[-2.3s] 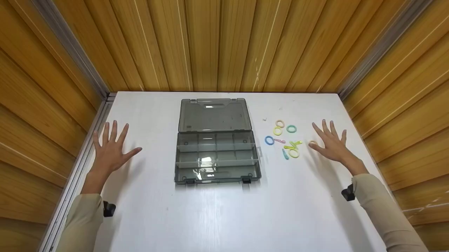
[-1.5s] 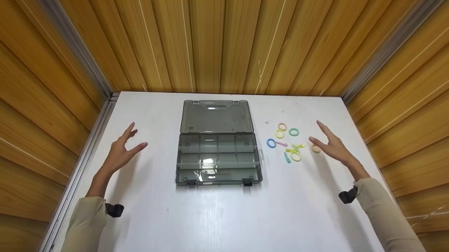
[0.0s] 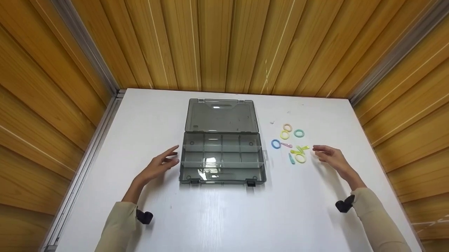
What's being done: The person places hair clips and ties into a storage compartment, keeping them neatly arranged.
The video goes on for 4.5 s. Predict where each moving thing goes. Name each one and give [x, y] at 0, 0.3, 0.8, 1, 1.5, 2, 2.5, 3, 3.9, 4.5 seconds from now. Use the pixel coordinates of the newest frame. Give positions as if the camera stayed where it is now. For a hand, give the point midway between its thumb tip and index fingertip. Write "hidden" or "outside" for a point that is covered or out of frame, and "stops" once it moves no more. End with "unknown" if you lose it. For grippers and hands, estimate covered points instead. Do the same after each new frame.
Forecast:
yellow hair tie: [300, 158] [300, 158] [300, 158] [299, 159] [298, 160] [293, 157] [283, 148] [263, 145] [234, 138] [215, 134]
right hand: [319, 152] [312, 159] [307, 161] [306, 160] [306, 159] [302, 154] [290, 146] [271, 145] [241, 137] [223, 134]

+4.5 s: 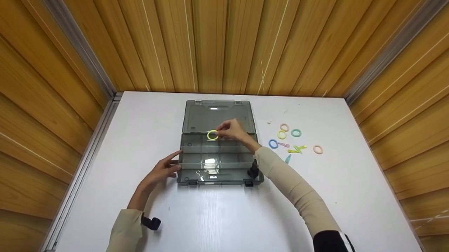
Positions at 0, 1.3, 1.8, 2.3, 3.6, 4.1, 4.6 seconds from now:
yellow hair tie: [213, 135] [191, 144] stops
right hand: [220, 135] [198, 144] [202, 142] [239, 126] [291, 138] stops

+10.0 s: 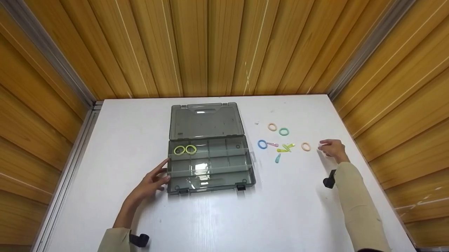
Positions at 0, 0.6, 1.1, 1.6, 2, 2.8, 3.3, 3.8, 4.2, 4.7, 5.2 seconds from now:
peach hair tie: [306, 147] [306, 147] [306, 147] [303, 147] [297, 148] [264, 143] [241, 145] [225, 147] [215, 145] [210, 147] [206, 148]
right hand: [323, 148] [320, 150] [318, 151] [311, 149] [305, 148] [271, 142] [247, 145] [230, 147] [221, 144] [215, 148] [212, 148]

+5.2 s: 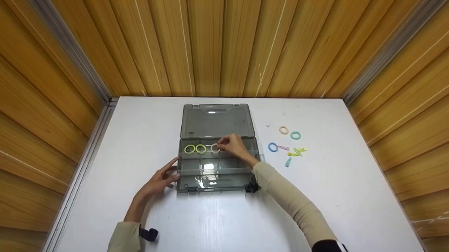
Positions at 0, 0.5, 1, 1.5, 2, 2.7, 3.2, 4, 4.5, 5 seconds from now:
blue hair tie: [273, 147] [273, 147] [273, 147] [273, 147] [273, 147] [272, 149] [270, 140] [241, 140] [235, 145] [231, 147]
right hand: [222, 148] [220, 148] [232, 141] [267, 130] [281, 144] [279, 149] [275, 141] [247, 139] [241, 144] [237, 146]

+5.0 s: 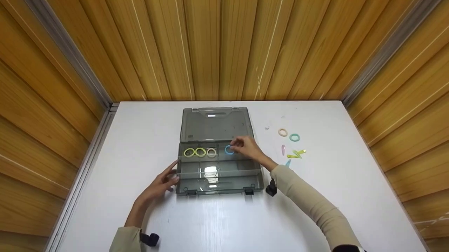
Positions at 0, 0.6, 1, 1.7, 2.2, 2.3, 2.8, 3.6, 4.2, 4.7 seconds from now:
blue hair tie: [230, 150] [226, 152] [219, 153] stops
mint green hair tie: [295, 137] [295, 137] [295, 137] [295, 137] [295, 137] [295, 137] [294, 137] [287, 141] [270, 139] [259, 143]
right hand: [236, 149] [233, 152] [226, 153] [247, 137] [290, 139] [296, 139] [302, 138] [293, 140] [275, 138] [265, 141]

